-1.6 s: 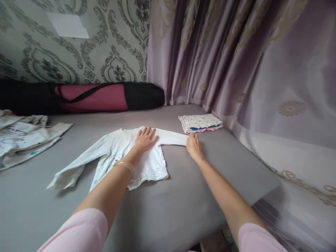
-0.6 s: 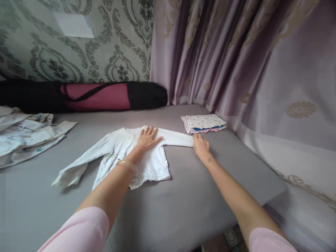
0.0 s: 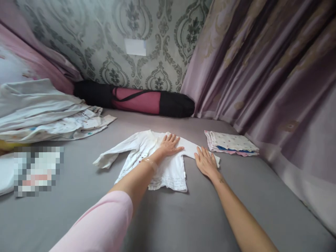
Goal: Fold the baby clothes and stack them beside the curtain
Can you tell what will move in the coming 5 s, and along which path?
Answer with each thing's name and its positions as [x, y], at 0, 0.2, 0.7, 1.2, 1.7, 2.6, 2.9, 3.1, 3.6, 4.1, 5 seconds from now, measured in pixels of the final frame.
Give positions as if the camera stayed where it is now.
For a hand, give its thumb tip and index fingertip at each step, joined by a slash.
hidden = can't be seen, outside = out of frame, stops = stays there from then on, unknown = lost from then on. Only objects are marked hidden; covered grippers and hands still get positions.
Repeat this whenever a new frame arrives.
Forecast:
left hand: [183, 148]/[179, 138] [178, 142]/[175, 135] [109, 144]/[107, 147] [119, 149]/[117, 151] [124, 152]/[121, 151] [98, 138]/[94, 140] unknown
right hand: [196, 155]/[197, 148] [196, 155]/[198, 148] [190, 148]/[190, 142] [144, 141]/[149, 133] [143, 137]/[142, 132] [138, 135]/[140, 132] [137, 137]/[138, 133] [133, 139]/[136, 133] [128, 141]/[136, 132] unknown

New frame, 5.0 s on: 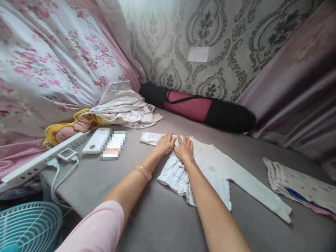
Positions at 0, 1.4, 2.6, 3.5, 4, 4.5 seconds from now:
white long-sleeved baby shirt: [195, 168] [193, 167] [199, 172] [202, 171] stops
left hand: [174, 141]/[174, 136] [151, 133]/[150, 128] [168, 177]/[157, 178] [232, 181]/[230, 180] [237, 177]/[235, 177] [234, 191]/[234, 191]
right hand: [174, 143]/[179, 136] [191, 135]/[186, 133] [228, 210]/[234, 226] [229, 215]/[229, 223] [236, 225]/[234, 232] [238, 230]/[244, 246]

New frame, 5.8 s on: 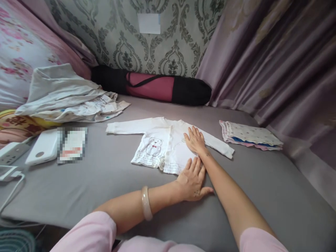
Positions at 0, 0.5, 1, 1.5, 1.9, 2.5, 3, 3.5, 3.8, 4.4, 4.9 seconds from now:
left hand: [214, 192]/[205, 165] [168, 159]/[171, 155] [139, 152]/[136, 155] [137, 153]/[136, 157] [134, 155]/[132, 157] [129, 158]/[130, 157] [136, 154]/[135, 151] [161, 169]/[160, 164] [162, 165]/[160, 166] [164, 174]/[167, 173] [159, 161]/[162, 159]
right hand: [185, 134]/[189, 128] [185, 135]/[189, 128] [169, 136]/[165, 132] [143, 132]/[142, 132] [143, 128]/[142, 130] [136, 133]/[139, 130] [158, 149]/[156, 148] [170, 170]/[168, 168] [172, 162]/[171, 164] [169, 164]/[166, 167] [196, 157]/[198, 163]

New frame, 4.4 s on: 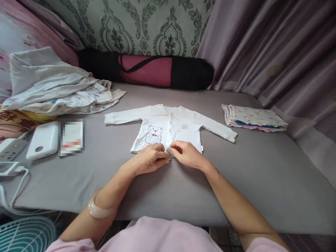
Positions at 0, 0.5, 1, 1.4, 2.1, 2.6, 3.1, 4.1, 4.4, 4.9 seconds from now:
left hand: [168, 161]/[170, 160] [162, 148]/[165, 146] [177, 159]/[177, 155] [172, 146]/[173, 147] [176, 154]/[175, 158] [173, 160]/[176, 159] [168, 152]/[168, 156] [138, 142]/[135, 145] [136, 142]/[134, 146] [132, 147]/[132, 151]
right hand: [172, 151]/[169, 153] [200, 142]/[202, 148] [196, 139]/[200, 142] [191, 139]/[191, 133] [210, 149]/[202, 152] [176, 128]/[176, 119] [176, 164]/[171, 148] [149, 119]/[155, 112] [151, 120]/[157, 114] [138, 138]/[146, 127]

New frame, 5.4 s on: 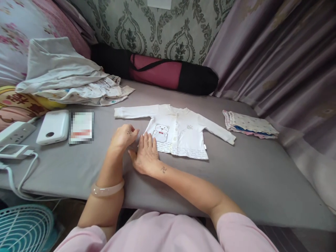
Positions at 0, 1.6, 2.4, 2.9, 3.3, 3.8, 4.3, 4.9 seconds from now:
white long-sleeved baby shirt: [175, 130] hidden [181, 132] [181, 133] [182, 132] [180, 132] [178, 133] [177, 133]
left hand: [138, 131]/[136, 135] [186, 122]/[186, 123] [200, 129]/[199, 118] [196, 126]/[198, 118] [189, 117]/[188, 113] [171, 103]/[173, 111] [174, 115]/[171, 115] [168, 115]/[170, 110]

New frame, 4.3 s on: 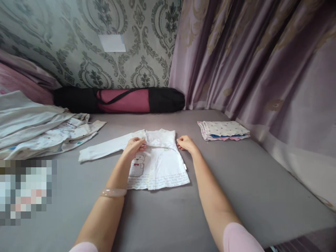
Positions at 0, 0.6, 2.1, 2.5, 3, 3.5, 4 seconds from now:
left hand: [147, 141]/[144, 142] [142, 142]/[144, 135] [147, 142]/[149, 137] [146, 142]/[147, 138] [135, 138]/[136, 134] [140, 143]/[144, 144] [146, 152]/[150, 147]
right hand: [176, 140]/[177, 143] [174, 131]/[171, 129] [161, 139]/[167, 133] [166, 137]/[170, 131] [163, 138]/[168, 131] [149, 135]/[146, 134] [145, 136]/[143, 136]

